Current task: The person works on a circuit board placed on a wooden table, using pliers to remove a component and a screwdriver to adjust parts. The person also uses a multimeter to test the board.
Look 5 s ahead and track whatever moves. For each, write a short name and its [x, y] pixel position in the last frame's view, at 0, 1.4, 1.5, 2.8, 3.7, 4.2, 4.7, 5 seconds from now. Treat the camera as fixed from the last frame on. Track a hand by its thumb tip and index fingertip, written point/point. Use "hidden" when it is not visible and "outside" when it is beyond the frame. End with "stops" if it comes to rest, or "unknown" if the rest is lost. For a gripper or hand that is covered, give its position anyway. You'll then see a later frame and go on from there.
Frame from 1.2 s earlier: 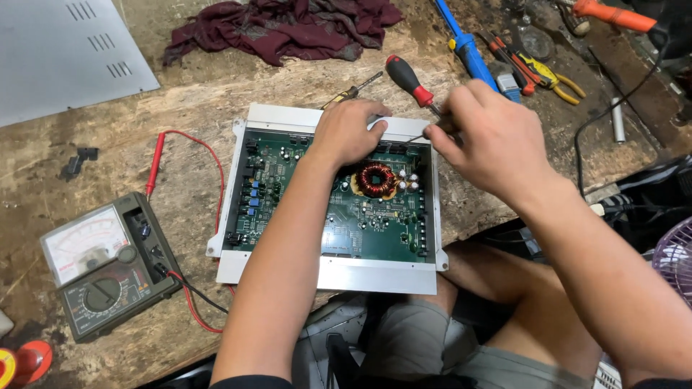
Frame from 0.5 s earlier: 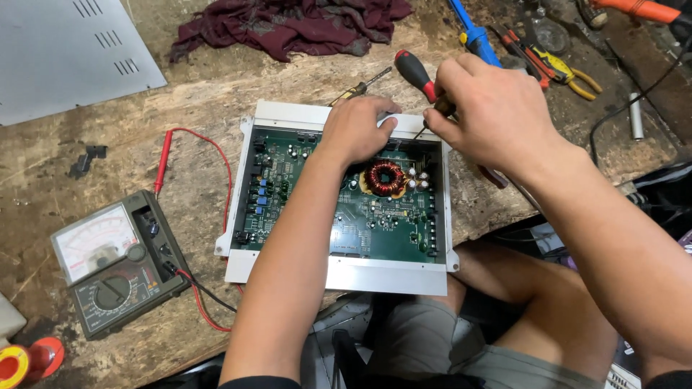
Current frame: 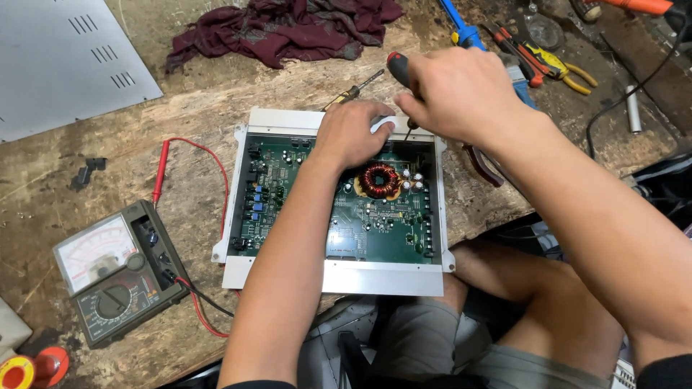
small black and yellow screwdriver: [412, 122] [412, 124] [413, 126] [408, 110] [438, 107] [453, 105] stops
long-nose pliers with dark red handles: [481, 164] [481, 164] [481, 164] [481, 164] [481, 164] [480, 144] [490, 114] [442, 157]
left hand: [391, 125]/[393, 114] [398, 156]/[391, 119] [398, 156]/[390, 121] [397, 156]/[396, 112] [390, 154]/[394, 116] stops
right hand: [400, 101]/[424, 86] [389, 104]/[415, 113] [389, 106]/[416, 115] [388, 95]/[413, 88] [450, 28]/[480, 38] [488, 156]/[511, 153] [503, 133]/[507, 135] [456, 172]/[488, 171]

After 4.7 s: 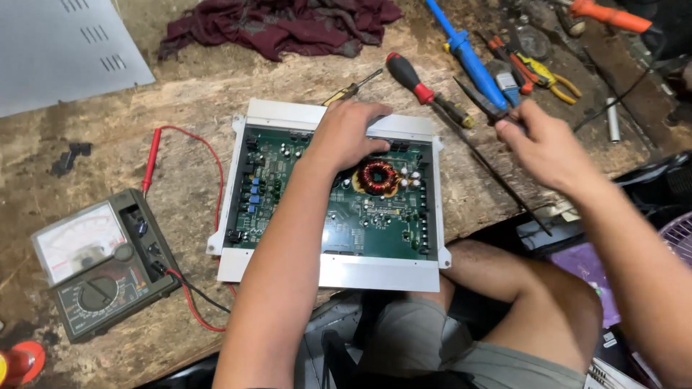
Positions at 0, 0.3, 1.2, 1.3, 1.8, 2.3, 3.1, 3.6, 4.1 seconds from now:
long-nose pliers with dark red handles: [494, 112] [454, 152] [436, 138] [436, 137] [414, 137] [410, 143] [414, 132] [425, 123] [428, 125]
right hand: [500, 133]/[503, 136] [456, 169]/[485, 169] [458, 139]/[476, 143] [456, 138]/[470, 136] [432, 137]/[447, 128] [437, 144]/[450, 121] [431, 121]/[448, 107] [439, 105]/[460, 100] [451, 120]/[469, 115]

